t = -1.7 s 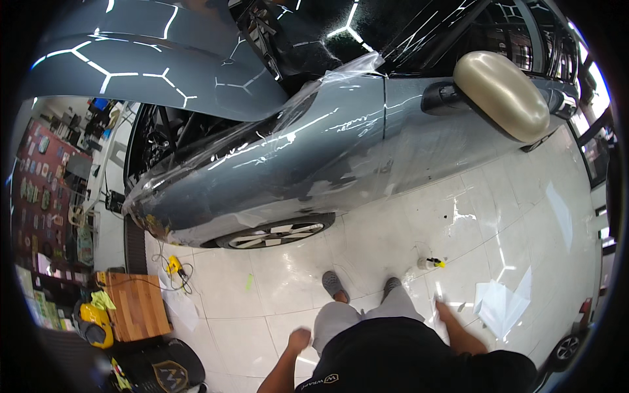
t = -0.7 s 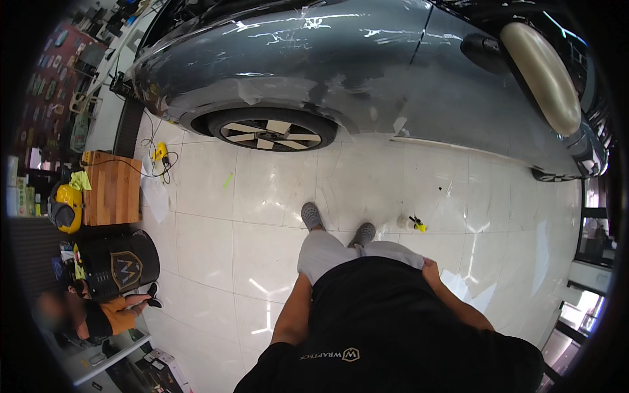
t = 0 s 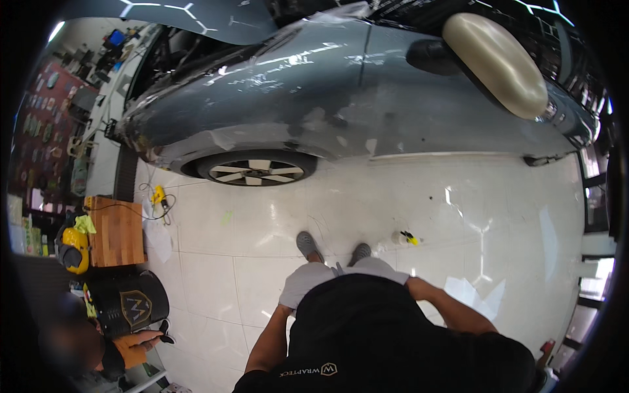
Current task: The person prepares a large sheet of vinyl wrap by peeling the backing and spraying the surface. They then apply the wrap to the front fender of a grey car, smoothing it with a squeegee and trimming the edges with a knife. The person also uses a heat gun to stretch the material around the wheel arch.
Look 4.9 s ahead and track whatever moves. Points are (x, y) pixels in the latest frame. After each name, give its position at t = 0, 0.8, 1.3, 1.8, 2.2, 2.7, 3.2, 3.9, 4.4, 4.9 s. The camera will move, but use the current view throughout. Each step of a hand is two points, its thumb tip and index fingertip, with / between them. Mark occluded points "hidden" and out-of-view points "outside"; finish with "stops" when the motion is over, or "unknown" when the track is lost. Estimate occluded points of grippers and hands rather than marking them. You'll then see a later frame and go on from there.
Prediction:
slim metal utility knife: hidden hidden (314, 305) (246, 276) (272, 100) (256, 80) (242, 58) (237, 62) (236, 60) (244, 56)
large clear wrap film sheet: (260, 98) (260, 98) (260, 98) (260, 98) (260, 98) (249, 108) (247, 110) (241, 112) stops
left hand: (310, 289)/(306, 279) (320, 291)/(313, 279) (324, 310)/(319, 303) (241, 295)/(241, 292) (227, 135)/(228, 128) (221, 53)/(222, 50) (220, 52)/(221, 53) (218, 51)/(219, 52) (215, 48)/(215, 50) (226, 49)/(226, 42)
right hand: (398, 294)/(397, 285) (426, 272)/(429, 271) (403, 231)/(399, 219) (283, 192)/(281, 187) (257, 125)/(250, 122) (266, 92)/(264, 88) (241, 70)/(249, 71) (243, 77)/(246, 66) (243, 74)/(246, 62) (256, 71)/(258, 68)

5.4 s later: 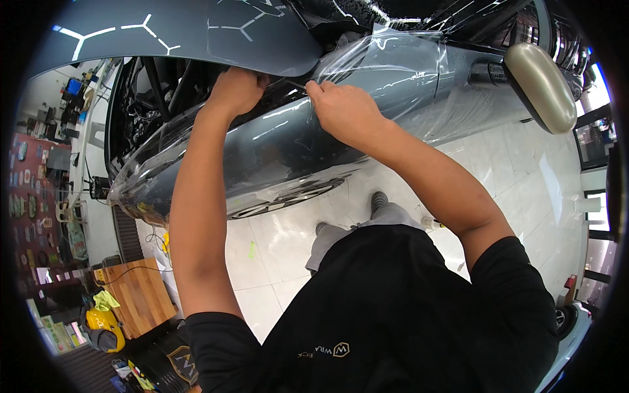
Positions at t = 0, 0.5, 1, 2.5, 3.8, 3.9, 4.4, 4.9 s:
slim metal utility knife: (299, 86) (297, 88) (299, 88) (341, 91) (299, 89) (303, 89) (317, 85) (328, 78)
large clear wrap film sheet: (275, 142) (284, 143) (288, 142) (293, 135) (286, 151) (287, 150) stops
left hand: (264, 77)/(259, 76) (253, 68)/(245, 71) (266, 73)/(257, 74) (278, 35)/(274, 33) (287, 18)/(281, 19) stops
right hand: (322, 103)/(320, 93) (321, 109)/(312, 92) (323, 104)/(315, 93) (362, 102)/(353, 82) (327, 114)/(316, 91) (331, 110)/(320, 90) (348, 98)/(336, 85) (359, 82)/(350, 74)

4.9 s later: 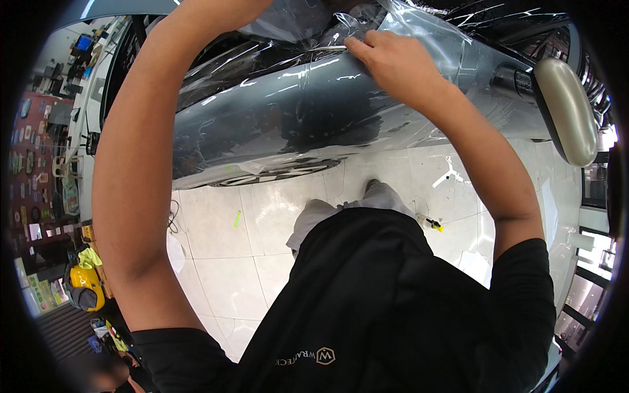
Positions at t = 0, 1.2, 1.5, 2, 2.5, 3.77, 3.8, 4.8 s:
slim metal utility knife: (334, 48) hidden hidden (465, 162) hidden hidden hidden hidden
spray bottle with yellow trigger head: (429, 223) (429, 223) (429, 223) (429, 223) (429, 223) (436, 224) (433, 222) (401, 291)
large clear wrap film sheet: (275, 116) (286, 110) (303, 100) (303, 100) (361, 97) (257, 109) stops
small clear film offcut: hidden (308, 14) outside (389, 203) hidden hidden hidden hidden
left hand: outside outside outside (379, 198)/(380, 186) (434, 60)/(451, 37) (328, 275)/(323, 268) (328, 282)/(323, 276) (380, 308)/(370, 284)
right hand: (369, 58)/(359, 48) outside unknown

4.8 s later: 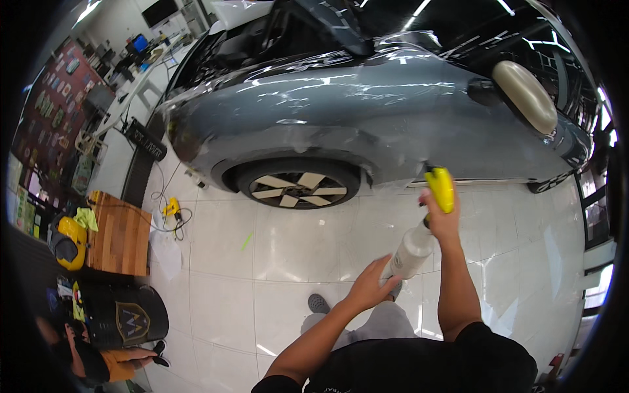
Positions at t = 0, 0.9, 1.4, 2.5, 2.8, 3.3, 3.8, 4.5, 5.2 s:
spray bottle with yellow trigger head: (418, 241) (372, 257) (397, 262) (403, 260) stops
spray bottle with grey trigger head: (199, 181) (199, 181) (199, 181) (199, 181) (199, 181) (199, 181) (199, 181) (179, 192) (283, 237)
yellow squeegee card: hidden hidden hidden (405, 214) (318, 350) stops
left hand: (396, 279)/(385, 256) (273, 373)/(273, 373) (259, 362)/(257, 363) (342, 240)/(340, 236) (311, 304)/(307, 302) (257, 353)/(260, 354) unknown
right hand: (418, 195)/(430, 173) (369, 257)/(374, 250) (397, 272)/(403, 271) (431, 219)/(426, 211) (261, 206)/(231, 195) (182, 191)/(185, 191) (193, 171)/(198, 177) (171, 185)/(176, 175) (276, 231)/(278, 222)

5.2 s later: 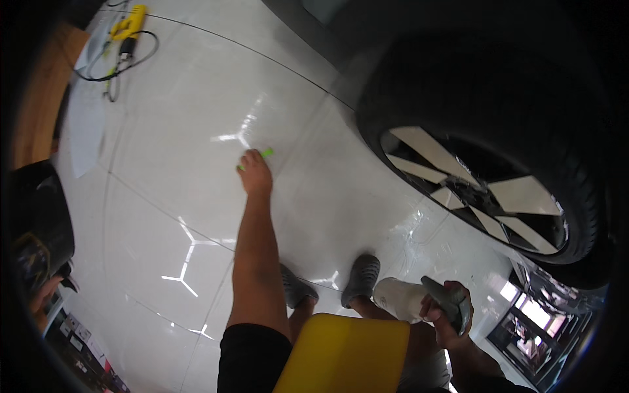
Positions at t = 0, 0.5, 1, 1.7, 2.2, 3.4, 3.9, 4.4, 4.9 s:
spray bottle with grey trigger head: (413, 300) (528, 390) hidden hidden hidden hidden hidden hidden hidden
large clear wrap film sheet: (536, 280) (536, 280) (536, 280) (536, 280) (598, 195) hidden hidden (593, 282) hidden
left hand: (265, 164)/(261, 155) (279, 377)/(268, 355) outside/(381, 376) unknown

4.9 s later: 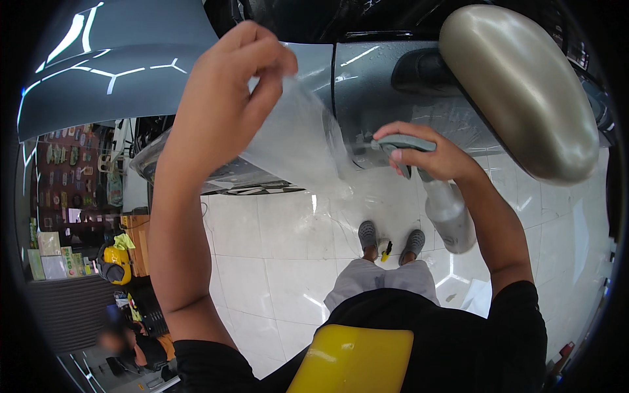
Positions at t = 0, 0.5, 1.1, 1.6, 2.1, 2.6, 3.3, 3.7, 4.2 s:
spray bottle with grey trigger head: (440, 199) (385, 280) (391, 283) (391, 258) (408, 222) (404, 211) (402, 218) (385, 217) hidden
large clear wrap film sheet: (290, 138) (292, 133) (276, 131) (285, 128) (329, 158) (328, 177) (329, 170) (340, 169) (339, 154)
left hand: (274, 72)/(284, 67) (303, 11)/(306, 4) (324, 88)/(297, 59) (328, 192)/(322, 187) (356, 214)/(358, 212) (353, 237)/(366, 233) (349, 227)/(352, 225) (350, 220)/(354, 219) (350, 197)/(344, 195)
right hand: (402, 152)/(386, 137) (362, 253)/(355, 225) (374, 256)/(369, 230) (372, 240)/(367, 222) (405, 203)/(402, 187) (391, 193)/(386, 184) (406, 223)/(409, 211) (367, 196)/(360, 189) (389, 219)/(395, 212)

